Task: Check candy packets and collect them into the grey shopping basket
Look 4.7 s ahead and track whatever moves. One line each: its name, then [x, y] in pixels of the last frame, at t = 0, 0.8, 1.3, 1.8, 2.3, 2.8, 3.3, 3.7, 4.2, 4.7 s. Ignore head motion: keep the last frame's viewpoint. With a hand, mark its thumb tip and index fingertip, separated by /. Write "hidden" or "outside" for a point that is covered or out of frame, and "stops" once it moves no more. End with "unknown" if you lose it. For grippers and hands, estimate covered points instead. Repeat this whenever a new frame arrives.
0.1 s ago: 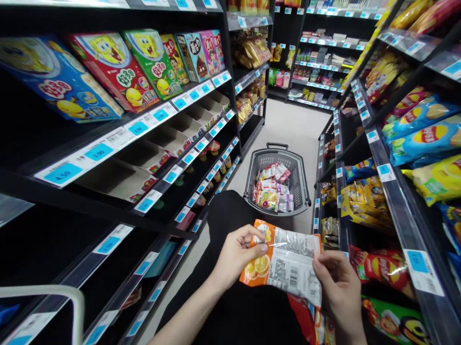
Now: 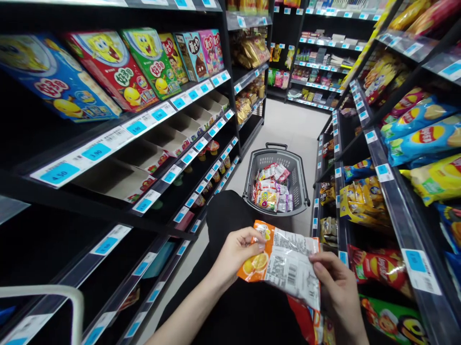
orange QQ gummy candy packet: [282, 262] [302, 264] [282, 253] [288, 255] [284, 262] [295, 246] [287, 248] [298, 267] [290, 291] [279, 244]
left hand: [268, 247]/[264, 245] [276, 248]/[273, 232] [271, 263]/[286, 245] [271, 260]/[269, 240] [265, 247]/[262, 257] [264, 253]/[274, 237] [261, 233]/[253, 255] [262, 272]/[262, 275] [278, 304]/[291, 260] [260, 247]/[263, 226]
right hand: [315, 263]/[313, 261] [314, 266]/[317, 287] [309, 257]/[321, 227] [316, 262]/[314, 258] [315, 256]/[313, 268] [338, 254]/[323, 246] [315, 253]/[312, 260] [337, 270]/[336, 267] [304, 254]/[301, 237] [296, 258]/[320, 233]

